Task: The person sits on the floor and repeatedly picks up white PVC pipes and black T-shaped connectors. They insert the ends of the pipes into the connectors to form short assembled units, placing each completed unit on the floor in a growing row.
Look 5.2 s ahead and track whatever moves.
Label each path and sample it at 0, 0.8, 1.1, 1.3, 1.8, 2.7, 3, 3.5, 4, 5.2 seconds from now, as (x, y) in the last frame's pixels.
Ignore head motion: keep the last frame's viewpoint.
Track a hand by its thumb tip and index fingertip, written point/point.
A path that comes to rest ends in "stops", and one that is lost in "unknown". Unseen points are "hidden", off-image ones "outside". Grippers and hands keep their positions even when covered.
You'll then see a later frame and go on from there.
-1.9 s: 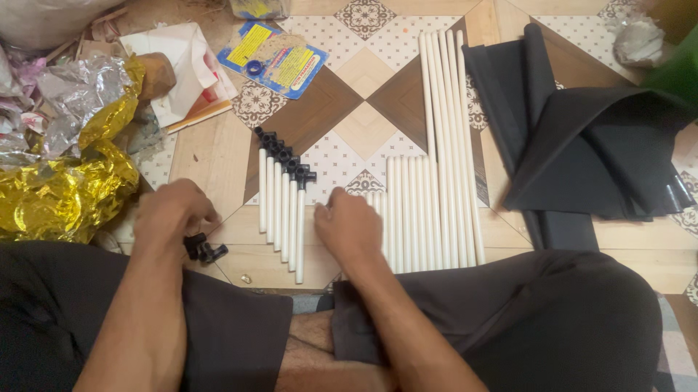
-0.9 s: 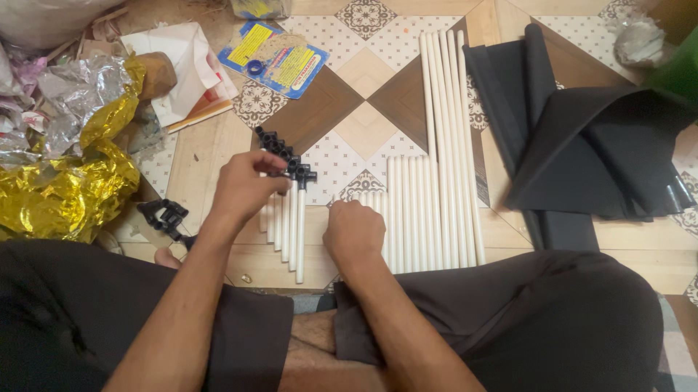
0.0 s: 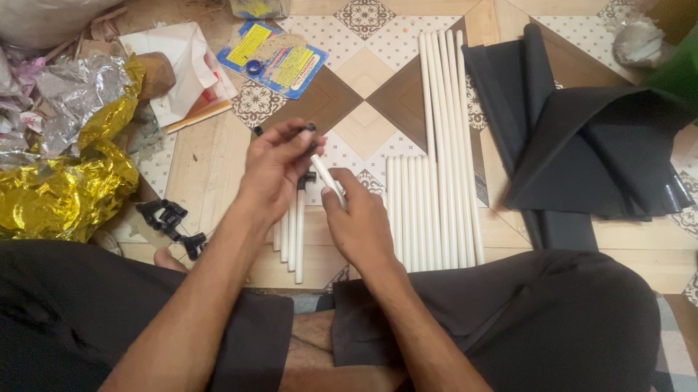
black T-shaped connector: (309, 136) (318, 133) (323, 131) (320, 130) (303, 124) (317, 132) (317, 131) (312, 133) (318, 134) (330, 137)
short white PVC pipe: (328, 181) (336, 176) (339, 174) (340, 174) (340, 174) (347, 173) (345, 173) (339, 173) (338, 171) (346, 217)
left hand: (305, 136)/(303, 124) (318, 137)/(317, 126) (322, 140)/(318, 125) (320, 136)/(314, 123) (295, 123)/(294, 116) (310, 138)/(315, 120) (308, 132)/(315, 120) (306, 129)/(311, 125) (315, 133)/(319, 127) (330, 142)/(335, 130)
right hand: (328, 190)/(328, 177) (332, 182)/(330, 175) (337, 174)/(337, 174) (335, 170)/(339, 169) (336, 172)/(339, 170) (344, 171)/(348, 168) (340, 172)/(343, 171) (337, 174)/(342, 171) (338, 175)/(344, 169) (341, 171)/(338, 194)

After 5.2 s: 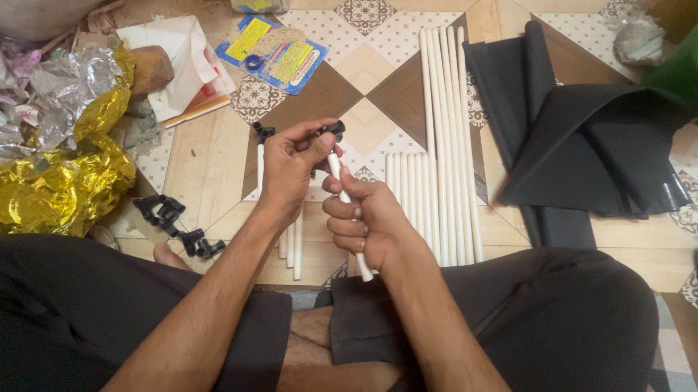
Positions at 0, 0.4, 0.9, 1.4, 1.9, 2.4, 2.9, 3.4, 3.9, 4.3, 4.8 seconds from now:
black T-shaped connector: (334, 131) (334, 165) (326, 183) (319, 181) (313, 179) (304, 160) stops
short white PVC pipe: (349, 212) (322, 238) (316, 244) (313, 240) (306, 239) (296, 229) stops
black T-shaped connector: hidden hidden hidden hidden hidden hidden hidden hidden (253, 140) (283, 134) (296, 125)
short white PVC pipe: hidden hidden hidden hidden hidden hidden hidden hidden (352, 184) (354, 167) (320, 164)
left hand: (331, 137)/(336, 124) (331, 169)/(333, 162) (298, 151)/(285, 146) (244, 135)/(240, 134) (244, 138)/(239, 138) (238, 152)/(223, 145) (172, 177)/(161, 173) (217, 151)/(210, 142) (260, 135)/(255, 122) (269, 128)/(277, 119) (292, 124)/(295, 111)
right hand: (342, 167)/(339, 190) (322, 201)/(329, 211) (313, 211)/(324, 221) (308, 217)/(322, 220) (309, 216)/(315, 215) (310, 214)/(315, 209) (337, 196)/(351, 196) (337, 206)/(356, 205) (330, 207)/(358, 207) (339, 161)/(349, 179) (322, 164)/(317, 157)

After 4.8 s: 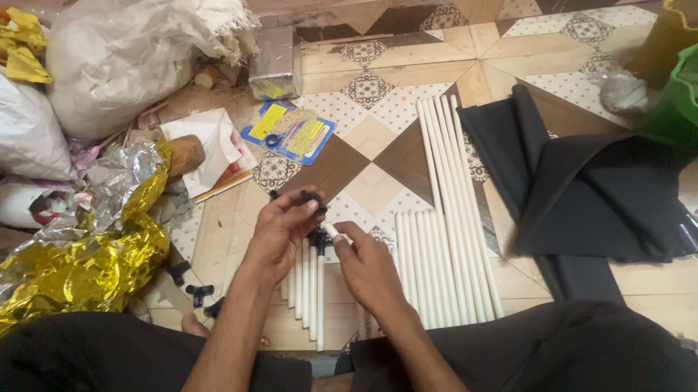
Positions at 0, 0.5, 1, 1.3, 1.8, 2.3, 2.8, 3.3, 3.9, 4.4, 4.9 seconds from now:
black T-shaped connector: (314, 204) (322, 205) (332, 209) (336, 211) (339, 213) (337, 224) (335, 239) (331, 247) (330, 237) (324, 261) (328, 250)
short white PVC pipe: (337, 236) (345, 231) (349, 227) (351, 233) (367, 288) (336, 293) (337, 304) (336, 306) (338, 284) (332, 294) (330, 276)
left hand: (311, 203)/(313, 191) (322, 210)/(317, 193) (334, 215)/(329, 203) (337, 216)/(334, 205) (338, 219)/(335, 207) (340, 231)/(336, 219) (338, 247)/(332, 236) (333, 257)/(329, 242) (329, 245)/(325, 233) (313, 225)/(307, 223) (310, 249)/(305, 242)
right hand: (338, 238)/(334, 231) (344, 228)/(343, 229) (349, 230)/(353, 233) (351, 230)/(345, 244) (353, 233)/(343, 246) (331, 268)/(342, 275) (348, 268)/(368, 273) (349, 272)/(368, 274) (328, 294)/(349, 297) (330, 303)/(344, 308) (328, 289)/(341, 299)

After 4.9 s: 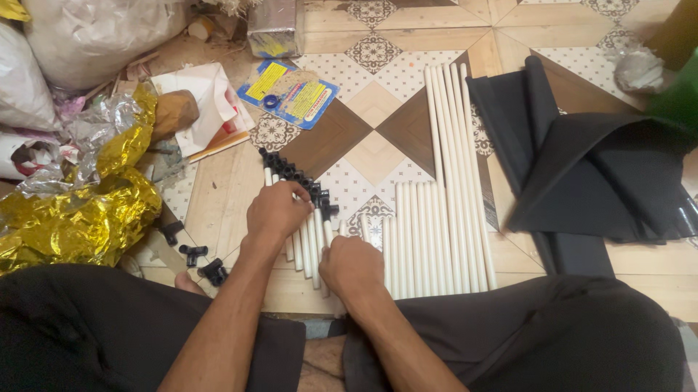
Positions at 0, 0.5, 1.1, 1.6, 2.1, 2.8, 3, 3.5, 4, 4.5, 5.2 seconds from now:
short white PVC pipe: (329, 237) (327, 240) (325, 255) (324, 259) (315, 261) stops
black T-shaped connector: (193, 254) (193, 254) (193, 254) (193, 254) (193, 254) (187, 258) (194, 258) (286, 176) (308, 181) (313, 181) (287, 163)
short white PVC pipe: (344, 229) hidden hidden hidden hidden (335, 252) (338, 248) (328, 215) (337, 207) stops
row of white pipes with black connectors: (298, 237) (294, 230) (288, 222) (289, 224) (284, 224) (282, 229) stops
left hand: (310, 210)/(305, 202) (300, 207)/(292, 207) (289, 210)/(268, 200) (294, 201)/(266, 184) (286, 199)/(254, 176) (198, 248)/(193, 235) (198, 253)/(192, 240) (287, 185)/(293, 172) (308, 191)/(317, 172) (316, 191)/(323, 175) (301, 168)/(301, 156)
right hand: (327, 249)/(340, 261) (318, 238)/(335, 244) (325, 250)/(333, 232) (316, 247)/(329, 217) (323, 243)/(332, 228) (327, 240)/(344, 239) (328, 235)/(344, 239) (336, 225)/(334, 230) (343, 215)/(342, 225) (347, 215)/(352, 214) (345, 218)/(350, 218)

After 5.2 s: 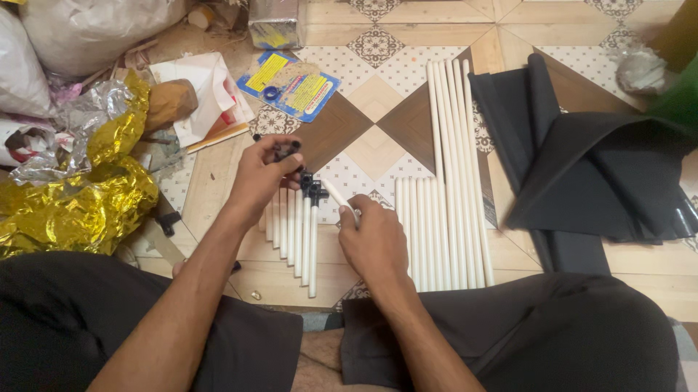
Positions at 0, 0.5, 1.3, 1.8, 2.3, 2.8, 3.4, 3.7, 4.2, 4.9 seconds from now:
black T-shaped connector: (287, 151) (319, 162) (322, 163) (333, 169) (343, 181) (325, 205) (328, 206) (326, 204) stops
short white PVC pipe: (340, 200) (338, 198) (340, 198) (341, 201) (331, 244) (326, 228) (324, 258) (323, 259) stops
left hand: (300, 159)/(301, 146) (318, 167)/(324, 157) (323, 172)/(325, 167) (332, 177)/(334, 170) (336, 188)/(338, 176) (297, 166)/(298, 161) (281, 158)/(283, 158) (282, 157)/(282, 157) (256, 195)/(244, 195) (214, 201)/(207, 192)
right hand: (344, 209)/(349, 209) (343, 208)/(347, 208) (345, 210)/(350, 209) (344, 208)/(337, 220) (330, 221)/(336, 234) (323, 237)/(338, 242) (329, 238)/(336, 243) (321, 241)/(333, 239) (321, 241)/(331, 238) (381, 229)/(401, 231)

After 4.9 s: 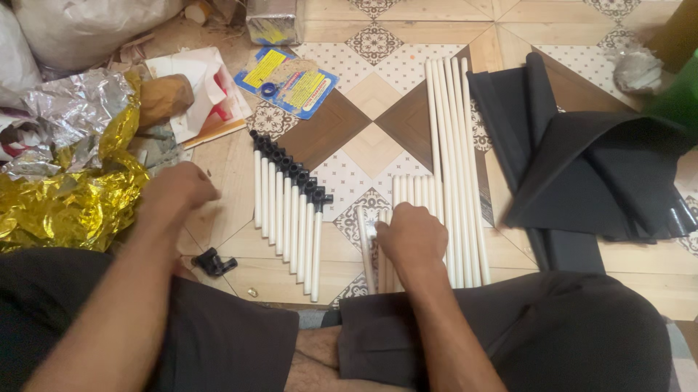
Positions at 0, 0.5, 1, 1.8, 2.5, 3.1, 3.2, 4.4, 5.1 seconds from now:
black T-shaped connector: hidden hidden (272, 161) (314, 155) (329, 159) (335, 166) (336, 167) (337, 173) (288, 167)
short white PVC pipe: (382, 256) (368, 220) (376, 210) (343, 186) (347, 191) (341, 200) (341, 202) (333, 236) (298, 205)
left hand: (209, 197)/(203, 187) (172, 217)/(168, 216) (277, 179)/(280, 152) (319, 161)/(319, 143) (332, 168)/(333, 160) (335, 176)/(340, 165) (336, 177)/(340, 165) (323, 183)/(336, 164) (277, 125)/(293, 159)
right hand: (378, 227)/(397, 229) (365, 233)/(379, 232) (369, 212)/(384, 218) (351, 193)/(352, 190) (353, 199)/(355, 197) (346, 207)/(332, 218) (346, 207)/(332, 218) (329, 215)/(331, 233) (305, 213)/(299, 235)

